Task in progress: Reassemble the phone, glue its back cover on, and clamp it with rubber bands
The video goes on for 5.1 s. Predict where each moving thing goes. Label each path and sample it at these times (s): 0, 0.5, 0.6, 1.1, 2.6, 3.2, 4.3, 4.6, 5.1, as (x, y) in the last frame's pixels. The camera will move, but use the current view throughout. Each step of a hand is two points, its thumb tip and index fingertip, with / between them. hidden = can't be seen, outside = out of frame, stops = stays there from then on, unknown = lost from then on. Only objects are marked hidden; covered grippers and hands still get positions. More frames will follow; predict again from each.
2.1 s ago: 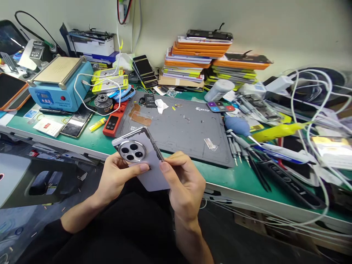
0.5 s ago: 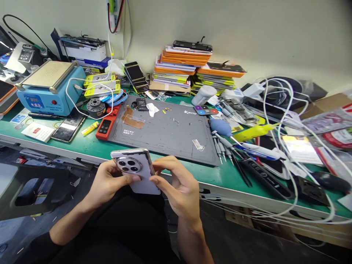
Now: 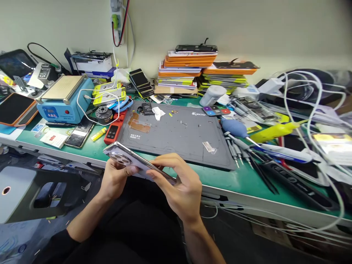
silver smartphone with round camera module: (140, 163) (139, 159) (135, 156) (135, 159) (181, 162) (194, 152) (185, 141) (182, 142) (171, 141)
left hand: (140, 168)/(137, 164) (137, 160)/(133, 157) (133, 156)/(131, 154) (134, 162)/(124, 157) (169, 163)/(175, 154) (171, 148)/(174, 146) (171, 139)/(168, 136) (169, 139)/(165, 135) (172, 144)/(167, 140)
right hand: (147, 169)/(150, 166) (148, 166)/(152, 159) (153, 167)/(155, 158) (164, 170)/(162, 166) (191, 167)/(196, 165) (211, 158)/(220, 151) (187, 145)/(198, 141) (188, 144)/(193, 142) (176, 146)/(184, 145)

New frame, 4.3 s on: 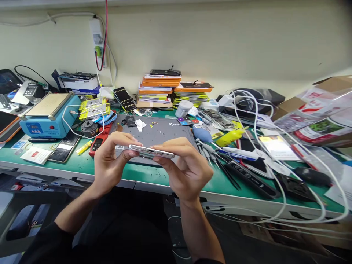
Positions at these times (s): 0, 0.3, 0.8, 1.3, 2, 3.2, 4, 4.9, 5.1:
silver smartphone with round camera module: (150, 152) (148, 152) (139, 152) (144, 155) (141, 153) (136, 157) (136, 154) (140, 157) (137, 156)
left hand: (139, 151)/(138, 149) (139, 151)/(136, 147) (139, 155)/(138, 151) (143, 159)/(139, 153) (120, 146)/(120, 144) (129, 160)/(122, 157) (114, 149)/(107, 149) (115, 154)/(107, 149) (115, 152)/(107, 149)
right hand: (153, 155)/(156, 151) (154, 154)/(154, 152) (143, 156)/(145, 156) (153, 157)/(149, 155) (152, 162)/(154, 152) (152, 159)/(147, 161) (170, 162)/(168, 156) stops

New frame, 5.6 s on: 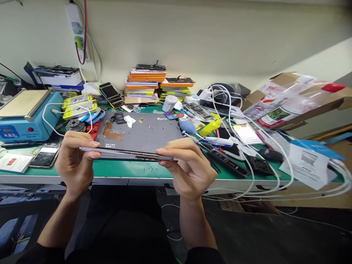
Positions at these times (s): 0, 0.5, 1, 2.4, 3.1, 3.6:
silver smartphone with round camera module: (129, 153) (133, 150) (129, 131) (127, 146) (150, 151) (137, 144)
left hand: (101, 151)/(95, 148) (111, 151)/(106, 142) (115, 143)/(111, 146) (113, 149)/(110, 149) (120, 148)/(125, 145) (127, 147)/(133, 148)
right hand: (160, 158)/(161, 152) (162, 150)/(162, 145) (133, 137)/(129, 111) (138, 159)/(141, 146) (168, 145)/(167, 142) (177, 147)/(175, 140)

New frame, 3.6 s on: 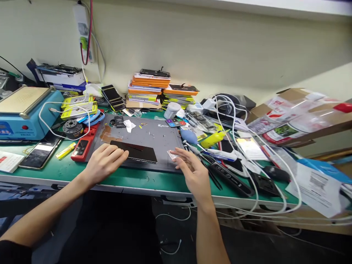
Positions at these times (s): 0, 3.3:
silver smartphone with round camera module: (134, 152) (124, 155)
left hand: (123, 154)/(129, 155) (99, 168)/(104, 158)
right hand: (177, 158)/(174, 150) (38, 243)/(44, 231)

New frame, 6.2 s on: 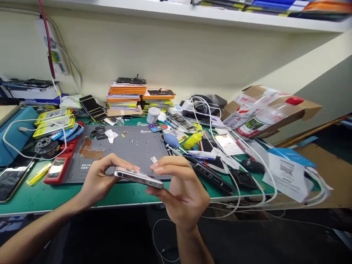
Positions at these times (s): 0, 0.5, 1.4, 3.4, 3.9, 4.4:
silver smartphone with round camera module: (137, 177) (134, 181) (124, 181) hidden (108, 167) (97, 177)
left hand: (131, 173)/(128, 173) (133, 182)/(127, 172) (131, 190)/(132, 178) unknown
right hand: (147, 186)/(157, 172) (151, 187)/(153, 187) (141, 183)/(139, 183) (244, 151)/(240, 148) (180, 138)/(178, 133) (120, 184)/(117, 164)

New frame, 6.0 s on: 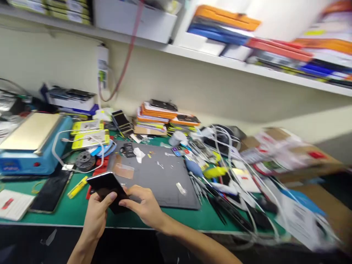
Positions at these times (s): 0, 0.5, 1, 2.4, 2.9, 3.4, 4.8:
silver smartphone with round camera module: (111, 191) (119, 179) (101, 209) (143, 190) (153, 195) (163, 202) (153, 198)
small white cleaning wipe: hidden hidden hidden (191, 169) (169, 187) hidden (162, 182)
left hand: (118, 191)/(119, 191) (126, 176)/(118, 175) (112, 209)/(104, 201) (143, 187)/(144, 188) (161, 198)/(155, 199) (169, 207)/(162, 209) (158, 207)/(153, 210)
right hand: (119, 203)/(119, 202) (166, 245)/(163, 237) (168, 222)/(163, 217) (198, 174)/(197, 174) (170, 189)/(171, 186) (181, 187)/(175, 192) (175, 189)/(171, 186)

